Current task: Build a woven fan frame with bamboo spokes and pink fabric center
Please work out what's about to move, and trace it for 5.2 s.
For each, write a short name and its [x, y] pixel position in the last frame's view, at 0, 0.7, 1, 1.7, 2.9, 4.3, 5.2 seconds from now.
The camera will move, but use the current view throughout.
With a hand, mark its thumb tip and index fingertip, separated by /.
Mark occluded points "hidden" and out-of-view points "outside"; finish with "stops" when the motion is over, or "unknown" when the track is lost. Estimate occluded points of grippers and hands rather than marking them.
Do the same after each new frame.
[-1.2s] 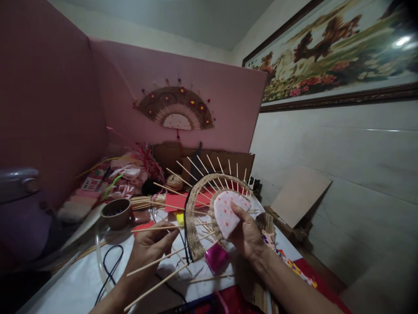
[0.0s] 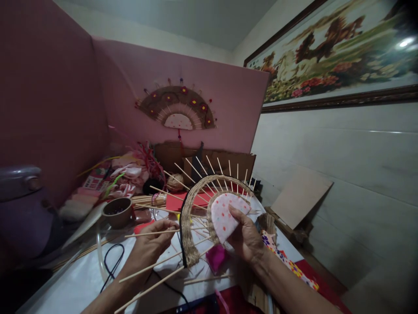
woven bamboo fan frame with pink fabric center: [212, 217] [214, 216] [215, 219] [214, 221] [213, 228] [213, 237] [217, 239]
black yarn strand: hidden [156, 235] [156, 237] [156, 239] [154, 249] [154, 243] [153, 251]
right hand: [227, 208]/[225, 206] [226, 206]/[223, 206] [225, 208]/[223, 208] [226, 209]/[223, 209] [224, 213]/[219, 212] [225, 222]/[219, 219] [230, 221]/[214, 217]

